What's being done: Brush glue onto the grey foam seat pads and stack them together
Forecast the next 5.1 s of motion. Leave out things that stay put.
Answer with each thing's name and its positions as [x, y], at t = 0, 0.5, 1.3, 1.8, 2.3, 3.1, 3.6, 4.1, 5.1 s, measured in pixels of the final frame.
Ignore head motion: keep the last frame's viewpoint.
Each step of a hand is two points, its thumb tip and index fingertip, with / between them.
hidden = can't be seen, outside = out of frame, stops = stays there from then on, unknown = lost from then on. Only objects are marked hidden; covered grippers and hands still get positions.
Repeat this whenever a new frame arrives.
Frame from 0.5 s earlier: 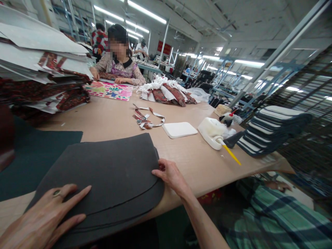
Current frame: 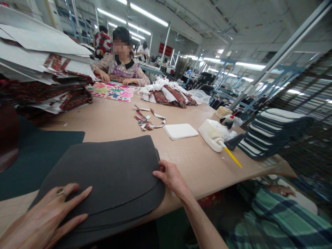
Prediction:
stack of grey foam pads with brown leather backing: [102, 185] [103, 187] [96, 198] [97, 197] [95, 200] [95, 200] [90, 203] [98, 198] [108, 195]
right hand: [155, 174]/[159, 172] [157, 172]/[158, 160] [105, 212]/[101, 206] [100, 220]/[102, 210] [98, 229]/[105, 211] [110, 226]/[113, 207] [75, 244]/[77, 213] [54, 232]/[59, 225] [87, 226]/[84, 224]

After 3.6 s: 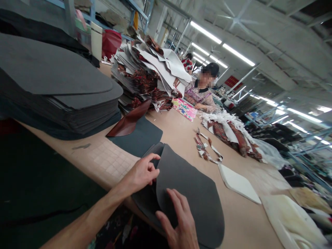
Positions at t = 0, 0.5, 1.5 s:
left hand: [160, 170]/[161, 160] [150, 182]/[158, 166] [156, 181]/[160, 170]
right hand: [161, 213]/[168, 192] [157, 193]/[157, 190] [172, 208]/[168, 203]

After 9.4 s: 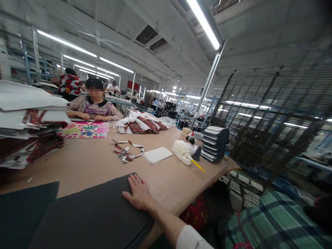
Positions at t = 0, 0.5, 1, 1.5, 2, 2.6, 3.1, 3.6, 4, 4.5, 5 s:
stack of grey foam pads with brown leather backing: [93, 218] [100, 201] [101, 238] [103, 233] [104, 232] [108, 235] [108, 226] [107, 225] [106, 222] [102, 207] [101, 197]
right hand: [120, 195]/[127, 179] [121, 194]/[126, 178] [130, 195]/[133, 181] [137, 194]/[137, 184] [139, 199]/[136, 191] outside outside/[110, 243] outside/[129, 222] outside/[122, 225] [131, 204]/[124, 205] [122, 174]/[123, 180]

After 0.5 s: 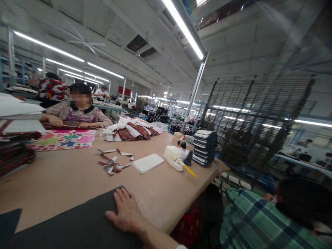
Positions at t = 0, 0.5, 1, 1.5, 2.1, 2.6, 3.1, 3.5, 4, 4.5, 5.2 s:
stack of grey foam pads with brown leather backing: [78, 228] outside outside outside outside outside outside outside [78, 237] [77, 225] [73, 227]
right hand: [105, 216]/[113, 194] [117, 215]/[121, 196] [126, 213]/[126, 200] [127, 219]/[124, 209] outside outside outside outside [116, 228]/[108, 229] [106, 192]/[107, 199] [92, 172]/[91, 176]

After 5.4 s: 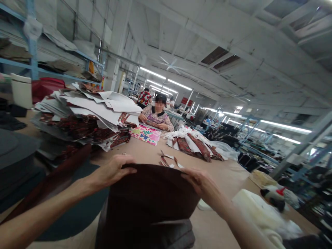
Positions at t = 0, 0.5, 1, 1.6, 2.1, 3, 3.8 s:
brown leather panel: [151, 195] outside [139, 230] [133, 218] [139, 227] [142, 219] [147, 225]
left hand: [136, 170]/[136, 171] outside outside outside outside unknown
right hand: [182, 176]/[178, 178] [195, 234]/[194, 244] outside/[172, 247] outside outside outside outside

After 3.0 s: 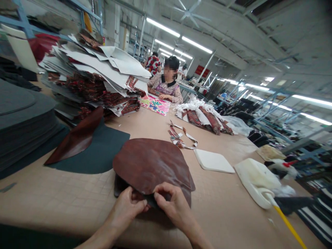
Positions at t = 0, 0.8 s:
right hand: [157, 193]/[153, 196] [168, 211]/[161, 206]

